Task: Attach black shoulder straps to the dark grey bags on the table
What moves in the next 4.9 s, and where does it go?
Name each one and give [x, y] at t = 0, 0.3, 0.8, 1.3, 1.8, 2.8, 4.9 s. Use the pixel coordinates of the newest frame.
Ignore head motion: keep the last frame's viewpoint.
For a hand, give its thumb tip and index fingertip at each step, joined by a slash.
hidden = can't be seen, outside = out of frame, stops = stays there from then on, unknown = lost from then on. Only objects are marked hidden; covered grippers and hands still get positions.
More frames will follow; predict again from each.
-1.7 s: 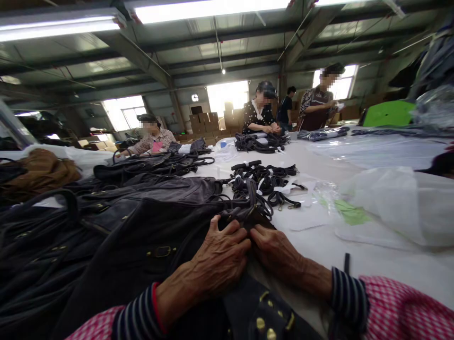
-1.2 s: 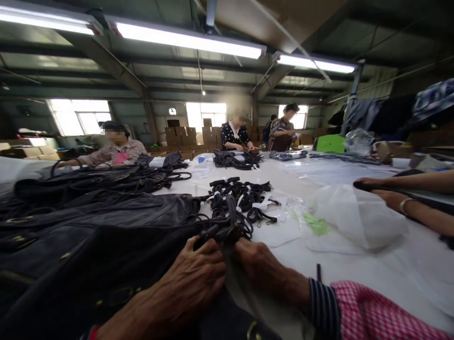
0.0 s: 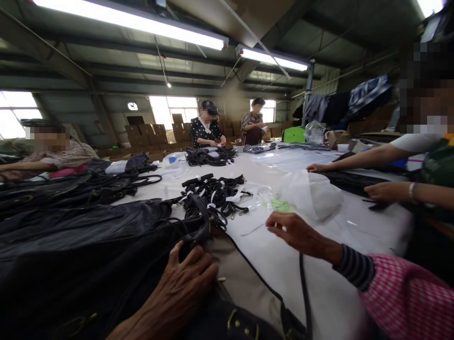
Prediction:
dark grey bag with brass buckles: [135, 297] [142, 298] [142, 301] [141, 304] [136, 307] [135, 317] hidden
right hand: [263, 236]/[263, 239] [296, 221]/[299, 225] [291, 237]/[298, 241] [296, 265]/[300, 267] [289, 183]/[295, 186] [285, 243]/[293, 245] [269, 208]/[269, 210]

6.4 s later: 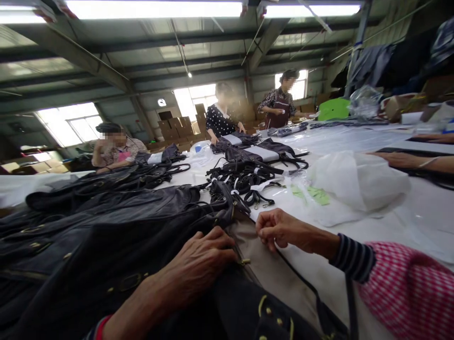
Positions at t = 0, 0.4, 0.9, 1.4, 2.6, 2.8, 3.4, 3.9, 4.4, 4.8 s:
dark grey bag with brass buckles: [170, 291] [172, 300] [172, 296] [177, 301] [192, 284] [186, 280] [182, 278] [178, 281] [168, 311] [167, 305]
small green tag: hidden hidden hidden hidden [320, 194] [320, 194] [316, 193] [327, 186] [258, 237] hidden
left hand: [234, 267]/[235, 272] [232, 268]/[241, 268] [235, 263]/[232, 270] [235, 266]/[231, 273] [249, 264]/[247, 278] [249, 269]/[250, 280] [239, 273]/[246, 280] [240, 272]/[243, 278] [240, 269]/[241, 276] [243, 268]/[241, 276]
right hand: [263, 238]/[262, 235] [272, 252]/[279, 252] [253, 236]/[256, 242] [239, 246]/[243, 252] [338, 200]/[336, 205] [328, 197]/[319, 200] [325, 203]/[324, 207] [336, 189]/[336, 194] [262, 240]/[273, 239] [235, 260]/[239, 254]

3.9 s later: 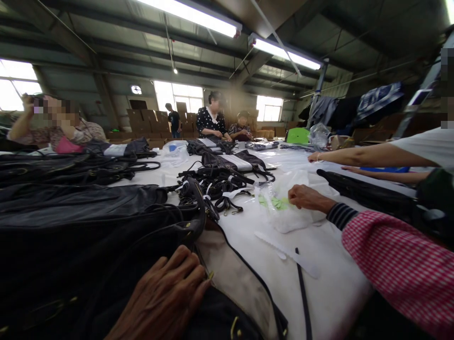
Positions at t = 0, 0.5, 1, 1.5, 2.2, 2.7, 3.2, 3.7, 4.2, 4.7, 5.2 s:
dark grey bag with brass buckles: [124, 297] [104, 335] [104, 329] [97, 277] outside outside outside outside outside outside outside
small green tag: [287, 199] [224, 242] hidden hidden hidden hidden hidden hidden hidden hidden hidden
left hand: [201, 281]/[203, 288] [201, 277]/[201, 285] [204, 275]/[201, 285] [195, 265]/[192, 279] [199, 267]/[188, 290] [221, 287]/[218, 287] [210, 285]/[206, 293] [211, 287]/[215, 289] [209, 284]/[211, 287] [206, 279]/[207, 284] [206, 278]/[207, 284]
right hand: [294, 202]/[294, 207] [227, 246]/[238, 245] [198, 269]/[202, 262] [184, 259]/[181, 251] [220, 257]/[223, 259] [225, 253]/[227, 265] [224, 268]/[224, 275] [224, 268]/[229, 279] [219, 274]/[221, 277] [234, 296]/[250, 298] [235, 294]/[249, 299]

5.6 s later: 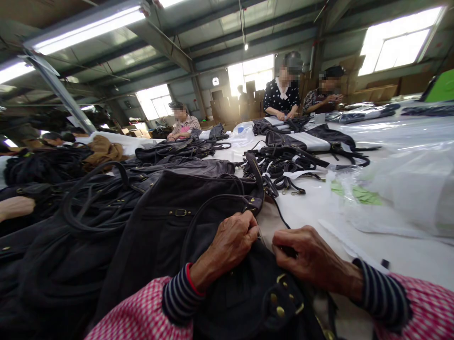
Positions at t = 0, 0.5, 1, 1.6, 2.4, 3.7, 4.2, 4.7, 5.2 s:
dark grey bag with brass buckles: [206, 257] [207, 256] [206, 255] [206, 255] [210, 249] hidden [209, 248] [211, 242] [208, 230]
left hand: [255, 229]/[255, 233] [255, 229]/[255, 233] [255, 229]/[256, 232] [256, 228]/[256, 233] [253, 239]/[252, 241] unknown
right hand: [280, 251]/[294, 259] [281, 249]/[291, 258] [281, 250]/[291, 260] [276, 250]/[287, 260] [272, 244]/[271, 250] [269, 214]/[262, 216] unknown

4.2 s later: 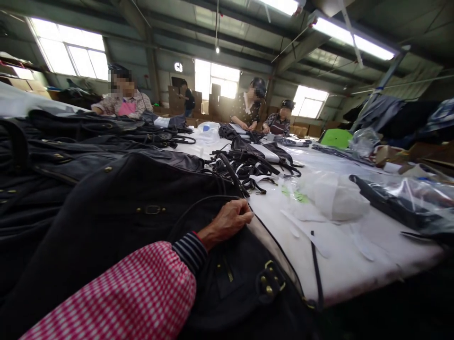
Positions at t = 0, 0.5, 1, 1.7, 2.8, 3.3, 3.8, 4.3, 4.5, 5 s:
dark grey bag with brass buckles: [181, 251] [186, 243] [182, 231] [175, 227] [182, 243] [183, 245] [183, 246] [183, 245] [183, 243] [183, 241]
bundled black shoulder strap: hidden hidden hidden [249, 182] [304, 247] [293, 243] [290, 244] [289, 244] [290, 243] [283, 245]
left hand: [254, 216]/[250, 220] [261, 220]/[250, 222] [254, 229]/[250, 229] [255, 225]/[251, 227] [258, 221]/[253, 224] [257, 224]/[252, 227] [256, 224]/[252, 227] [254, 224]/[252, 225] [253, 217]/[249, 219] [252, 220]/[248, 220]

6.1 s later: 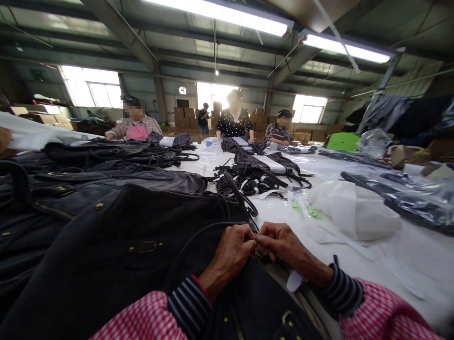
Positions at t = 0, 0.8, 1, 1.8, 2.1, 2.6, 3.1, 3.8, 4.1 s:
dark grey bag with brass buckles: [184, 281] [186, 284] [186, 282] [185, 284] [186, 286] [183, 284] [185, 281] [210, 273] [207, 266]
bundled black shoulder strap: [301, 286] [303, 288] [303, 291] [306, 291] [304, 292] [305, 287] [321, 277] [327, 252] [271, 260]
left hand: [255, 244]/[258, 248] [257, 245]/[261, 249] [257, 246]/[261, 249] [257, 246]/[260, 250] [256, 249]/[261, 253] [255, 248]/[258, 253] [254, 247]/[267, 242] [246, 247]/[255, 262] [240, 232]/[242, 247]
right hand: [256, 238]/[261, 244] [260, 238]/[262, 243] [256, 244]/[260, 249] [262, 234]/[265, 244] [259, 239]/[264, 246] [259, 241]/[264, 247] [297, 240]/[295, 238] [306, 244]/[296, 228] [257, 261]/[256, 249]

